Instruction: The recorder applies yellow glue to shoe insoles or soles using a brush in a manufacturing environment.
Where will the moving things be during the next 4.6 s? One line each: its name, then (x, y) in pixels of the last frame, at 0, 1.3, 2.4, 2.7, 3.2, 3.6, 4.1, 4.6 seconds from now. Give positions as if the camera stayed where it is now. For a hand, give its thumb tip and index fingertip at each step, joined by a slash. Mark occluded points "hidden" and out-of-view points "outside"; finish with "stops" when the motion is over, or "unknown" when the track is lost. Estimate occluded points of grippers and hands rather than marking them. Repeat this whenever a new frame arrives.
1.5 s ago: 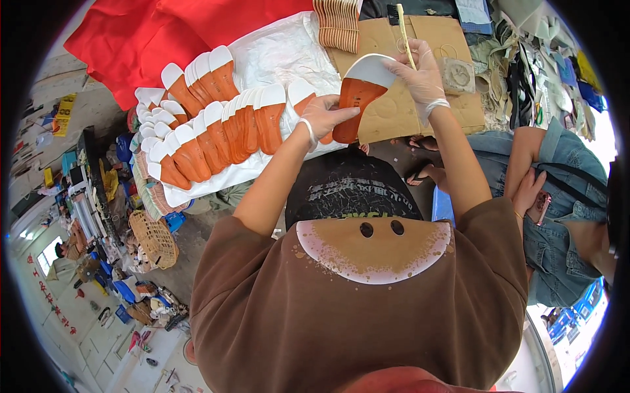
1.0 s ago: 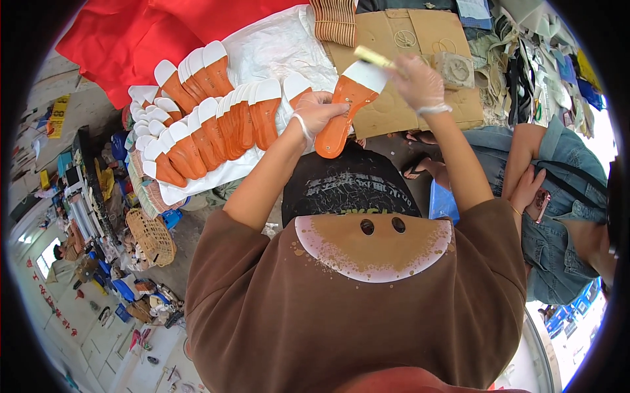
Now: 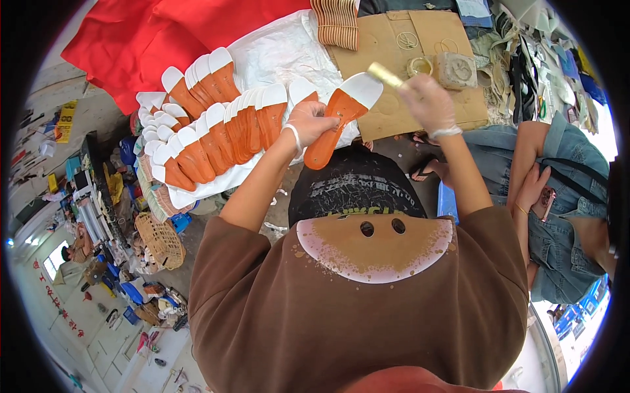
yellow-handled glue brush: (392, 80) (378, 109) (404, 71) (418, 79) (424, 75) (427, 76) (412, 97) (387, 81)
orange and white insole: (341, 116) (323, 101) (267, 119) (271, 116) (276, 117) stops
orange and white insole: (305, 98) (305, 98) (305, 98) (305, 98) (315, 107) (314, 105) (342, 116) (352, 110)
left hand: (338, 122)/(337, 124) (272, 115)/(277, 105) (280, 124)/(274, 131) (283, 125)/(271, 133) (308, 95)/(296, 77) (297, 92)/(290, 84) (330, 98)/(326, 92) (337, 51)/(341, 54)
right hand: (402, 90)/(412, 88) (398, 120)/(406, 126) (415, 83)/(412, 91) (426, 91)/(424, 100) (426, 85)/(433, 85) (427, 84)/(427, 88) (420, 97)/(413, 98) (401, 90)/(407, 81)

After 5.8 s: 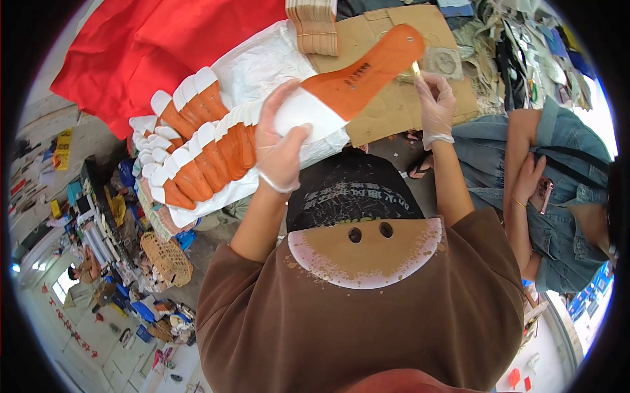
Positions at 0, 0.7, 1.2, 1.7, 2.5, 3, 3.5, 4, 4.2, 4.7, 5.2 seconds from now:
yellow-handled glue brush: (417, 72) (371, 97) (388, 86) (361, 92) (391, 98) (356, 104) (339, 81) (377, 41) (359, 64) (366, 78) (367, 100)
orange and white insole: (346, 86) (332, 82) (305, 63) (328, 109) (312, 84) (325, 89) (333, 99) (341, 107) (336, 117) (331, 120) (332, 121)
left hand: (308, 127)/(295, 86) (319, 128)/(309, 127) (315, 94)/(318, 84) (309, 71)/(308, 61) (254, 74)/(261, 61) (317, 115)/(306, 113) (322, 98)/(318, 90) (338, 118)/(337, 115) (336, 122)/(336, 122) (331, 125)/(332, 125) (331, 126)/(334, 127)
right hand: (414, 80)/(417, 77) (380, 112)/(383, 106) (401, 93)/(394, 93) (374, 106)/(372, 103) (403, 110)/(404, 107) (369, 117)/(373, 112) (336, 113)/(349, 84) (362, 69)/(376, 59) (370, 79)/(381, 73) (375, 95)/(386, 91) (387, 96)/(397, 93)

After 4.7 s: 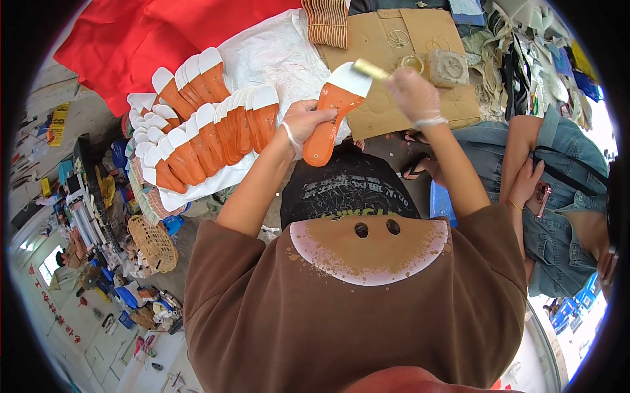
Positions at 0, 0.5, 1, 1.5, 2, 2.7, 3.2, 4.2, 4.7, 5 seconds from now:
yellow-handled glue brush: (375, 72) (374, 92) (366, 75) (342, 104) (337, 111) (367, 91) (352, 76) (404, 81) (416, 72) (414, 72)
orange and white insole: (335, 110) (336, 111) (315, 89) (291, 99) (307, 131) (298, 120) (291, 108) (276, 115) stops
left hand: (335, 114)/(335, 114) (336, 115)/(337, 117) (300, 100)/(299, 98) (276, 106)/(280, 100) (279, 113)/(283, 107) (267, 117)/(270, 109) (288, 122)/(282, 116) (273, 122)/(266, 128) (271, 119)/(252, 126) (277, 105)/(260, 92)
right hand: (382, 88)/(393, 86) (394, 91)/(403, 89) (379, 88)/(383, 93) (357, 113)/(366, 116) (363, 117)/(369, 120) (391, 113)/(391, 116) (371, 88)/(374, 97) (414, 94)/(415, 101) (418, 84)/(424, 84) (413, 87)/(420, 87)

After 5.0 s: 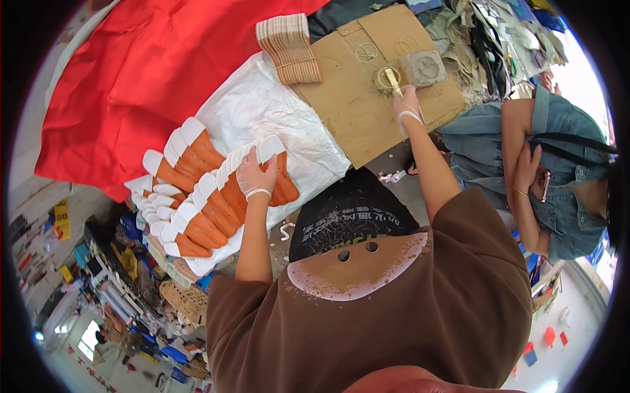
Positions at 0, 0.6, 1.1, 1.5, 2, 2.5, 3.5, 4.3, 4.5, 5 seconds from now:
stack of orange and white insoles: (288, 49) (288, 49) (288, 49) (288, 49) (288, 49) (288, 49) (293, 51) (296, 54) (302, 57) (312, 114)
thin rubber band: (295, 63) (295, 63) (295, 63) (295, 63) (295, 62) (299, 90) hidden (357, 41) stops
left hand: (274, 157)/(253, 149) (274, 150)/(253, 123) (266, 134)/(246, 117) (270, 150)/(241, 128) (276, 170)/(246, 153) (282, 161)/(259, 144) (306, 40)/(258, 27) (306, 42)/(263, 29) (313, 49)/(267, 34) (317, 105)/(264, 103)
right hand: (396, 94)/(403, 92) (447, 105)/(431, 100) (389, 76)/(360, 86) (336, 72)/(335, 73) (301, 66)/(298, 62) (308, 93)/(313, 96) (316, 124)/(317, 123) (372, 41)/(377, 29) (341, 39)/(340, 41) (326, 103)/(325, 95)

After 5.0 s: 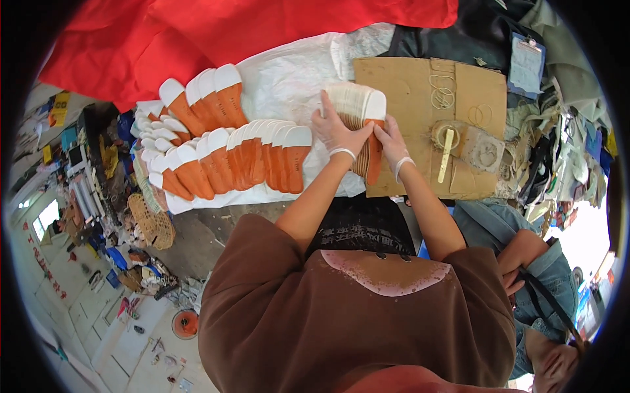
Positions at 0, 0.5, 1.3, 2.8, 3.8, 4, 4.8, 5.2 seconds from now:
yellow-handled glue brush: (446, 155) (446, 155) (450, 150) (416, 164) (406, 215) (448, 172) (416, 189) (386, 174)
stack of orange and white insoles: (356, 126) (351, 135) (350, 160) stops
orange and white insole: hidden (307, 102) (282, 142) (309, 162) (311, 143) (334, 151) (324, 112) (339, 175)
left hand: (368, 124)/(317, 93) (339, 121)/(317, 99) (264, 136)/(261, 108) (286, 133)/(292, 107) (239, 101)/(253, 74) (265, 158)/(259, 108) (318, 151)/(328, 146) (332, 120)/(342, 101)
right hand: (376, 124)/(379, 114) (364, 136)/(381, 116) (438, 157)/(454, 157) (427, 174)/(412, 164) (415, 219)/(416, 212) (442, 189)/(445, 185) (425, 192)/(411, 188) (394, 186)/(389, 181)

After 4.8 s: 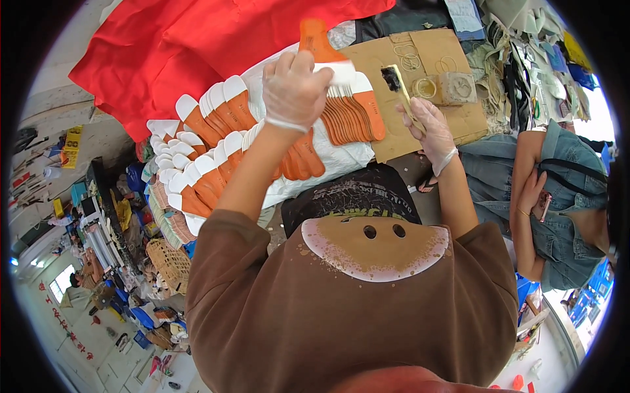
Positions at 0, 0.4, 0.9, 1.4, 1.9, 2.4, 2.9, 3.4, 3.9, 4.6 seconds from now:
yellow-handled glue brush: (404, 95) (376, 87) (367, 101) (408, 85) (359, 115) (358, 68) (401, 41) (388, 61) (373, 110) (395, 73)
orange and white insole: (319, 53) (343, 108) (332, 119) (321, 78) (325, 80) (341, 87) (362, 105) (351, 115) (341, 122) (333, 102)
left hand: (322, 84)/(328, 74) (325, 62)/(329, 55) (312, 62)/(323, 60) (275, 70)/(284, 57) (315, 93)/(303, 87) (338, 89)/(329, 69) (357, 120)/(355, 116) (348, 123)/(346, 121) (338, 127)/(334, 125) (317, 125)/(314, 123)
right hand: (413, 101)/(403, 107) (387, 102)/(383, 103) (385, 106)/(382, 98) (417, 99)/(418, 99) (372, 122)/(372, 116) (348, 96)/(363, 78) (382, 70)/(393, 61) (394, 75)/(406, 74) (391, 108)/(404, 108) (407, 86)/(411, 89)

